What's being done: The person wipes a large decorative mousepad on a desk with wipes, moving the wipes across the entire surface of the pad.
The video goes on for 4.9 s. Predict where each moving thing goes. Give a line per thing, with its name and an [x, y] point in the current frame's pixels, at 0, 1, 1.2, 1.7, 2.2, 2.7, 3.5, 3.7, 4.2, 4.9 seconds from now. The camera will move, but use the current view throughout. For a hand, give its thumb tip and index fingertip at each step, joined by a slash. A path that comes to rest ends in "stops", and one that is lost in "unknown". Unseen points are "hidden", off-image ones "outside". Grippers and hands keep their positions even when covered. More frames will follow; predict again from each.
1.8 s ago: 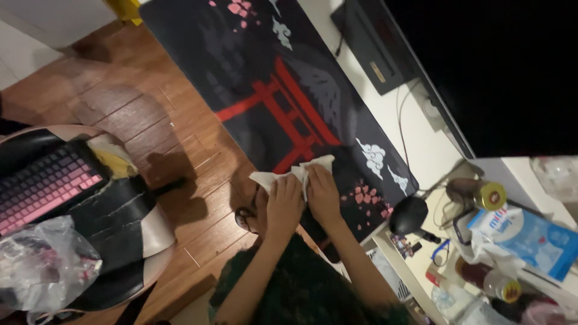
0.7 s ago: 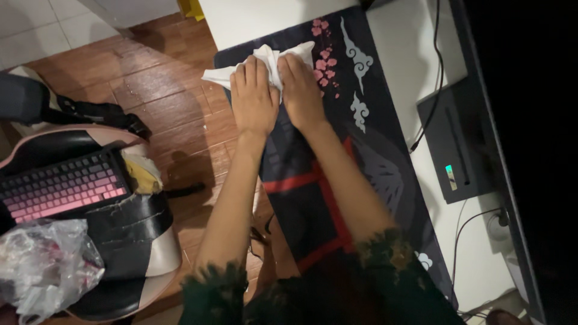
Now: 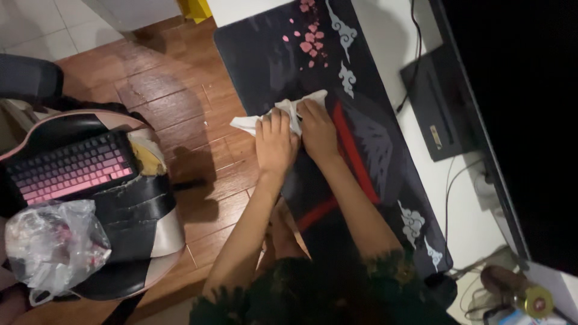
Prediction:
white wet wipe: [271, 117] [292, 187] [265, 118] [235, 75] [244, 56] [199, 98] [256, 153] [259, 153] hidden hidden
white wet wipe: [312, 102] [342, 186] [321, 126] [310, 59] [326, 43] [212, 30] [222, 39] [228, 44] [240, 68] [231, 31]
left hand: [293, 133]/[283, 110] [312, 206]/[305, 185] [277, 136]/[260, 111] [240, 88]/[211, 61] [258, 67]/[236, 42] [194, 107]/[180, 90] [250, 142]/[250, 135] [278, 154]/[266, 132] [293, 168]/[285, 151] [302, 189]/[292, 173]
right hand: [304, 119]/[299, 106] [328, 201]/[330, 184] [310, 144]/[310, 125] [300, 79]/[298, 55] [314, 67]/[312, 39] [208, 57]/[199, 33] [215, 58]/[213, 48] [220, 62]/[218, 49] [243, 72]/[233, 67] [238, 26]/[233, 24]

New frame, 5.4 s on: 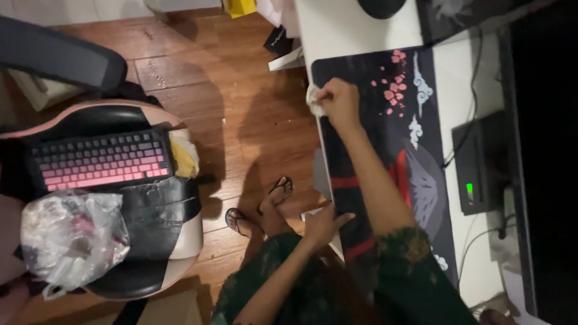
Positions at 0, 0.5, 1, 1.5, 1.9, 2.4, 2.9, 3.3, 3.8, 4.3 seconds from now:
white wet wipe: hidden [325, 225] [314, 227] [309, 216] [312, 207] [296, 205] [291, 205] [296, 205] [294, 195] [297, 194]
white wet wipe: [315, 100] [319, 168] [318, 150] [315, 126] [315, 106] [312, 135] [323, 161] [320, 141] [323, 119] [323, 113]
left hand: [352, 217]/[340, 206] [334, 225]/[325, 219] [305, 218]/[307, 211] [300, 210]/[300, 204] [303, 201]/[303, 196] [286, 197]/[289, 190] [279, 197]/[282, 190] [285, 196]/[288, 192] [285, 188]/[286, 183] [284, 185]/[290, 182]
right hand: [320, 99]/[320, 96] [316, 168]/[326, 163] [316, 150]/[327, 149] [314, 126]/[325, 124] [313, 104]/[324, 103] [310, 134]/[322, 136] [324, 162]/[332, 158] [318, 140]/[329, 139] [323, 119]/[334, 118] [323, 110]/[335, 110]

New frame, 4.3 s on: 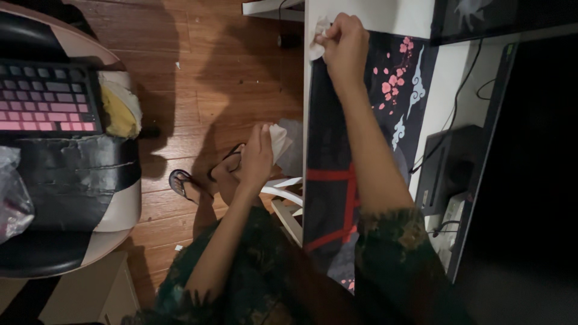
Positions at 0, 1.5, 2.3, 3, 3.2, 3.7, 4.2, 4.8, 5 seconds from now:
white wet wipe: [279, 141] [274, 152] [275, 147] [272, 182] [304, 279] hidden hidden hidden hidden
white wet wipe: [319, 40] [296, 76] [313, 49] [342, 114] [336, 158] [448, 289] outside outside outside
left hand: [264, 128]/[272, 127] [266, 138]/[263, 146] [266, 133]/[266, 137] [253, 150]/[260, 138] [280, 195]/[285, 163] outside/[368, 317] outside/[566, 255] outside unknown
right hand: [319, 36]/[335, 36] [294, 75]/[309, 80] [310, 46]/[326, 55] [341, 115]/[334, 112] [338, 149]/[323, 147] [511, 260]/[432, 224] outside outside outside

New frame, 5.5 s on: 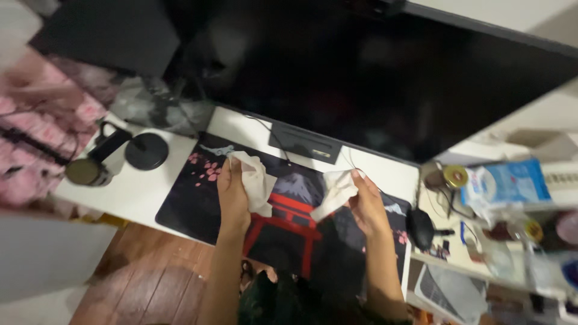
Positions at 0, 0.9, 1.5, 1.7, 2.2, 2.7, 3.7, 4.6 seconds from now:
white wet wipe: [255, 182] [266, 169] stops
white wet wipe: [335, 192] [336, 182] [329, 143] [329, 142] [339, 134] [339, 183] [317, 205] [353, 195]
left hand: [235, 159]/[250, 160] [314, 165]/[321, 162] [319, 141]/[327, 137] [321, 137]/[330, 131] [286, 107]/[296, 108] [325, 171]/[334, 143] [314, 190]/[312, 186] [317, 197]/[325, 192]
right hand: [354, 172]/[344, 175] [347, 193]/[360, 180] [335, 165]/[354, 148] [345, 166]/[348, 160] [380, 170]/[377, 170] [382, 172]/[379, 169] [329, 215]/[338, 210] [343, 200]/[352, 190]

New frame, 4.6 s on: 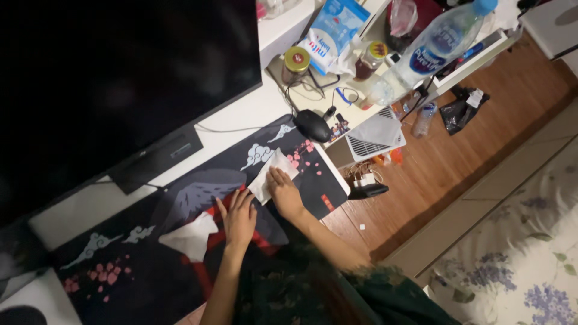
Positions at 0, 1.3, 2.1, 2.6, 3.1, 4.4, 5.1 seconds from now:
white wet wipe: [191, 237] [222, 220] [223, 227] [215, 221] [217, 220] stops
white wet wipe: [273, 175] [281, 223] [317, 204] [333, 184] [334, 185] [307, 200] [325, 161]
left hand: [252, 209]/[252, 197] [241, 211]/[231, 193] [243, 221]/[235, 199] [236, 215]/[229, 194] [240, 214]/[232, 193] [245, 214]/[237, 194] [240, 207]/[221, 190]
right hand: [271, 188]/[268, 173] [276, 200]/[299, 189] [320, 182]/[340, 173] [336, 164]/[354, 156] [322, 168]/[339, 155] [295, 181]/[310, 165] [313, 140]/[330, 124]

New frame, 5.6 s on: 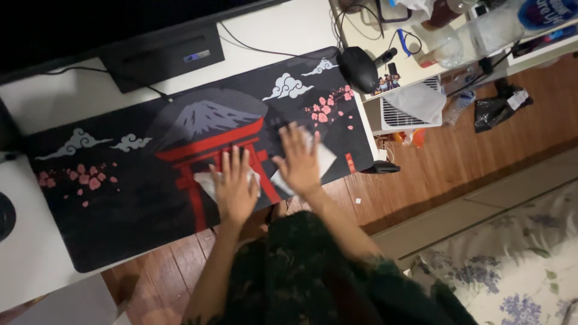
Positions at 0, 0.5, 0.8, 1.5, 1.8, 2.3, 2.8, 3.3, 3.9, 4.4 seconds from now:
white wet wipe: [226, 184] [248, 142] [259, 108] [201, 109] [206, 142] [193, 209] [116, 220] [94, 214] [94, 211] [91, 209]
white wet wipe: [304, 163] [319, 113] [317, 89] [310, 80] [293, 114] [248, 164] [214, 140] [216, 96] [209, 102] [199, 101]
left hand: [256, 177]/[244, 150] [276, 135]/[265, 108] [286, 99]/[275, 72] [226, 98]/[206, 74] [236, 132]/[219, 108] [220, 195]/[199, 176] [141, 197]/[105, 182] [121, 193]/[87, 173] stops
right hand: [274, 157]/[285, 128] [293, 104]/[293, 77] [292, 79]/[292, 51] [289, 61]/[299, 32] [265, 97]/[274, 68] [256, 145]/[250, 129] [220, 136]/[221, 129] [219, 90]/[225, 84] [215, 95]/[218, 89] [210, 93]/[213, 90]

